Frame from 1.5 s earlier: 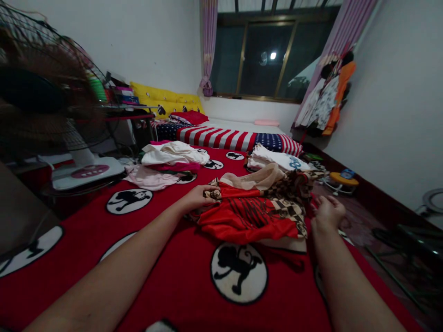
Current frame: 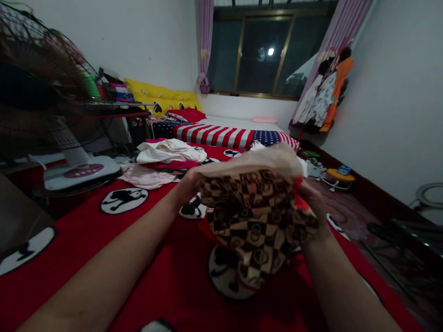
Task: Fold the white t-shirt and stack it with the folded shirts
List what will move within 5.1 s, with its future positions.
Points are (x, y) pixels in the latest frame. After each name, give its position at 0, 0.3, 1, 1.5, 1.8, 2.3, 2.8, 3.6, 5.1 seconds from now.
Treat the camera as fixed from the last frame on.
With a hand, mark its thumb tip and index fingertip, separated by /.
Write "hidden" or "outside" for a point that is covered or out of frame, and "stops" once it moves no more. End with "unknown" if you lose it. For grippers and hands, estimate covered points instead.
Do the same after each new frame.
brown checkered shirt with red panel: (255, 214) (232, 208) (238, 193) (243, 181) (243, 177) (243, 173) (228, 166) (232, 239) (239, 226)
left hand: (216, 176)/(223, 178) (194, 167)/(197, 169) unknown
right hand: (283, 187)/(274, 181) (265, 185)/(266, 184) unknown

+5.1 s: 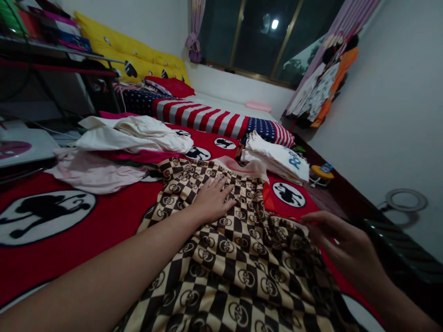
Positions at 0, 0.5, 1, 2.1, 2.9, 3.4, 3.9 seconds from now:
brown checkered shirt with red panel: (232, 254) (242, 251) (248, 249) (225, 234) (228, 239) (222, 239) (222, 239)
left hand: (236, 201)/(233, 187) (236, 201)/(233, 187) (235, 201)/(233, 187) (220, 168)/(213, 161) (234, 173)/(233, 158) (207, 177)/(206, 164) (211, 187)/(209, 170)
right hand: (304, 229)/(299, 225) (339, 209)/(345, 215) (298, 197)/(298, 192) (261, 182)/(263, 180) (266, 171)/(275, 165) (269, 174)/(271, 174) (276, 179)/(279, 177)

